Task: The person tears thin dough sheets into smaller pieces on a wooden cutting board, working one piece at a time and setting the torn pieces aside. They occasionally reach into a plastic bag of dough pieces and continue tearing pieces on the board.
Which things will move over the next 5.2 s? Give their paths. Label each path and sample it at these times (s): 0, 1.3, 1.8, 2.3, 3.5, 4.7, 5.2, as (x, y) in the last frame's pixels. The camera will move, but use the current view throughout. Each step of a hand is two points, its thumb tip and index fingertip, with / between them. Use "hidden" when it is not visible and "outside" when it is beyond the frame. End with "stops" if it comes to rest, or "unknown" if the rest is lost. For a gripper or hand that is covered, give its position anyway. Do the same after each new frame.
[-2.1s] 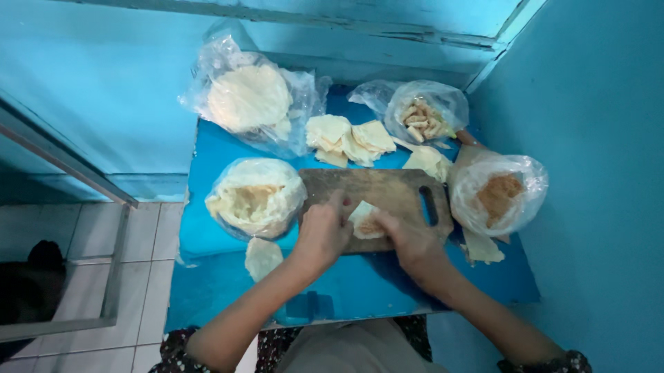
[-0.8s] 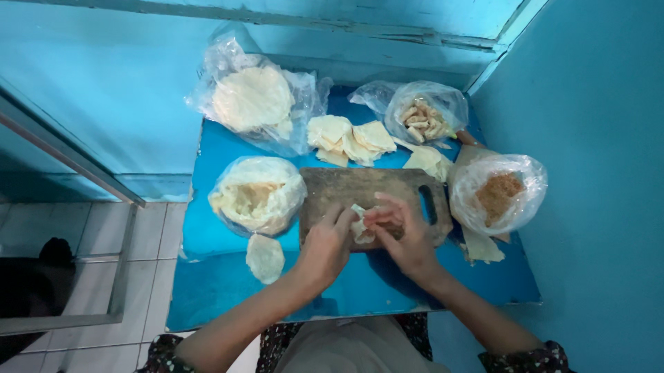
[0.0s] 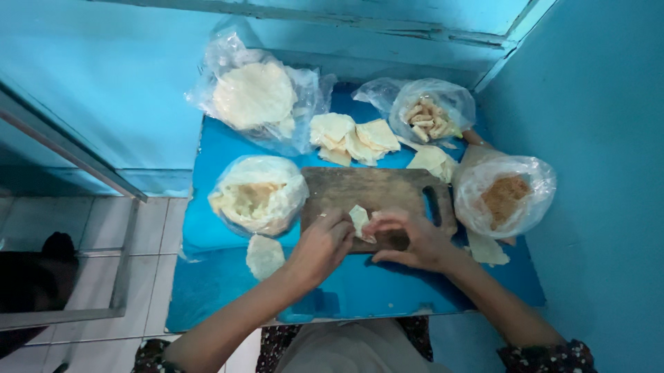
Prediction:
dough wrapper with brown filling: (361, 224) (357, 227) (359, 226) (357, 219) (360, 216) (363, 216) (358, 203)
left hand: (351, 239)/(352, 232) (339, 242)/(344, 234) (348, 243)/(350, 235) (352, 233)/(347, 229) (352, 225)/(349, 217) (349, 216)/(353, 211) (333, 197)/(348, 174)
right hand: (378, 259)/(377, 216) (372, 252)/(373, 231) (368, 254)/(370, 220) (366, 232)/(366, 214) (366, 234)/(367, 224) (366, 225)/(366, 209) (361, 193)/(369, 186)

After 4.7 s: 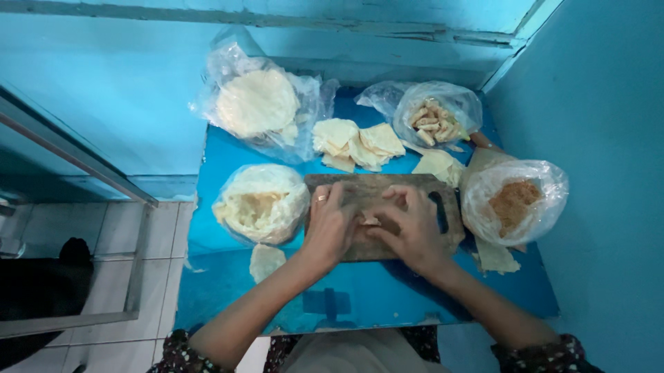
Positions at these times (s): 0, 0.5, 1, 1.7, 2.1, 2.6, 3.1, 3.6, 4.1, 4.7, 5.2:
dough wrapper with brown filling: (369, 221) (364, 208) (358, 206) hidden hidden hidden hidden hidden hidden hidden hidden
single oval dough sheet: (267, 263) (267, 263) (267, 263) (267, 263) (267, 263) (267, 263) (267, 263) (267, 263) (267, 263) (246, 260) (301, 257)
small stack of dough sheets: (382, 140) (382, 140) (382, 140) (371, 143) (388, 118) (372, 159) (415, 240) (432, 250) (389, 230) (299, 268) (407, 273)
left hand: (355, 221)/(359, 216) (339, 203)/(353, 180) (333, 210)/(348, 185) (334, 216)/(345, 196) (336, 203)/(342, 184) (290, 228)/(290, 210) (182, 295)/(178, 278) (199, 282)/(192, 267) (263, 268)/(244, 264) (233, 262)/(229, 259) (277, 253)/(269, 247)
right hand: (372, 230)/(372, 214) (367, 198)/(375, 190) (368, 213)/(360, 204) (360, 148)/(370, 133) (385, 109)/(383, 91) (360, 166)/(347, 140) (423, 230)/(403, 229) (447, 245)/(422, 243) (402, 220)/(384, 211) (320, 260)/(303, 253) (424, 290)/(409, 283)

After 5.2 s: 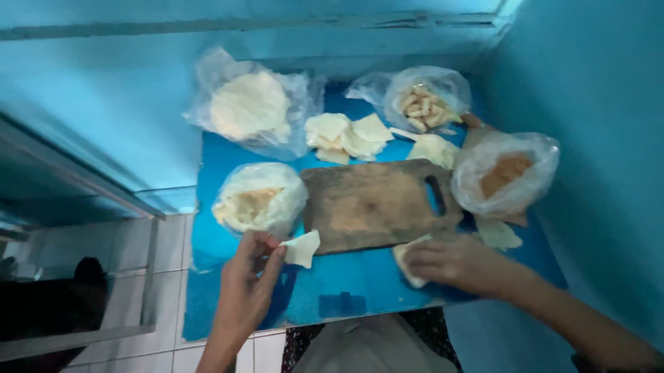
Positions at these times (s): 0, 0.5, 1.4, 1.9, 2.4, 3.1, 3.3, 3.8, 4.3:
single oval dough sheet: (302, 249) (372, 226) (379, 220) (373, 212) (306, 253) (283, 256) (292, 257) (288, 260) (305, 266)
small stack of dough sheets: (412, 260) (395, 270) (514, 232) (530, 234) (454, 251) (390, 196) (339, 185) (331, 259) (437, 254)
left hand: (282, 251)/(273, 246) (338, 223)/(331, 216) (347, 212)/(359, 193) (339, 211)/(348, 187) (283, 256)/(286, 231) (269, 262)/(263, 237) (280, 262)/(276, 236) (271, 267)/(264, 240) (288, 270)/(284, 245)
right hand: (431, 276)/(415, 271) (407, 291)/(397, 282) (521, 237)/(526, 233) (520, 247)/(534, 232) (462, 271)/(445, 257) (401, 196)/(393, 185) (354, 199)/(345, 195) (333, 288)/(316, 279) (455, 265)/(440, 250)

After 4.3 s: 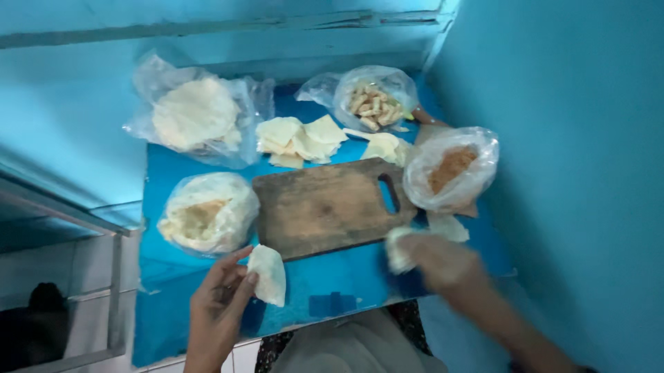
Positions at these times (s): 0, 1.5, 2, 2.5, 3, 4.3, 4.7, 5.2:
single oval dough sheet: (268, 275) (266, 279) (294, 282) (289, 285) stops
small stack of dough sheets: (399, 250) (411, 258) (346, 217) (339, 221) (319, 214) (320, 192) (319, 200) (312, 201)
left hand: (253, 279)/(249, 253) (256, 280)/(252, 254) (300, 256)/(288, 245) (322, 231)/(328, 226) (305, 216)/(309, 213) (307, 205)/(316, 191) (312, 209)/(325, 206) (291, 204)/(303, 200)
right hand: (418, 259)/(402, 246) (423, 268)/(409, 258) (354, 218)/(347, 167) (362, 214)/(362, 170) (335, 188)/(321, 157) (337, 202)/(330, 173) (330, 215)/(327, 196) (380, 157)/(377, 156)

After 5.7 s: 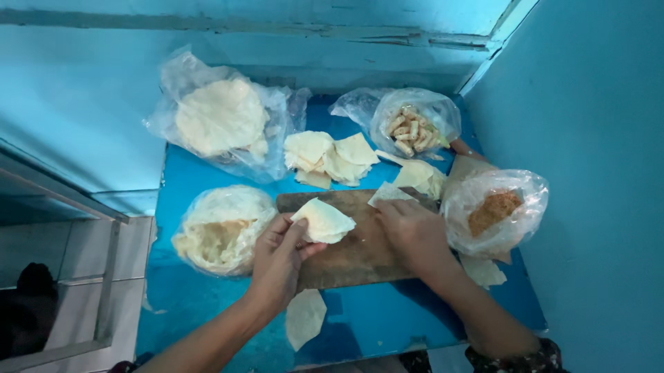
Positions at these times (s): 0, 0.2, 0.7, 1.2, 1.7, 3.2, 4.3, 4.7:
small stack of dough sheets: (323, 222) (323, 225) (303, 195) (320, 203) (369, 213) (387, 187) (340, 218) (342, 206)
thin angular dough sheet: (389, 196) (383, 204) (347, 191) (335, 196) (321, 202) (329, 212) (314, 211) (314, 211)
left hand: (301, 220)/(311, 217) (302, 222)/(313, 218) (274, 202)/(284, 191) (293, 206)/(304, 196) (313, 209)/(336, 206) (317, 236)/(328, 212) (339, 240)/(348, 217) (323, 226)/(332, 212)
right hand: (379, 218)/(376, 205) (394, 209)/(388, 188) (349, 207)/(355, 206) (393, 198)/(381, 178) (378, 205)/(360, 183) (401, 188)/(396, 171) (354, 226)/(351, 216) (376, 189)/(370, 189)

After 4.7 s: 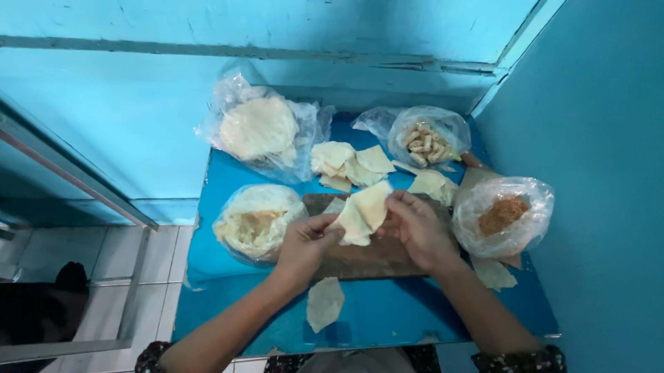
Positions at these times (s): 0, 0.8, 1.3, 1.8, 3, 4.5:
small stack of dough sheets: (360, 214) (351, 216) (363, 238) (351, 256) (312, 183) (293, 278)
thin ragged dough sheet: hidden hidden hidden hidden (357, 234) (361, 251)
left hand: (341, 232)/(350, 220) (336, 228)/(349, 222) (355, 253)/(359, 244) (343, 235)/(351, 245) (294, 174)/(305, 177) (286, 274)/(293, 266)
right hand: (392, 200)/(386, 200) (361, 244)/(360, 236) (378, 241)/(372, 228) (374, 253)/(368, 249) (360, 225)/(357, 208) (360, 244)/(353, 230)

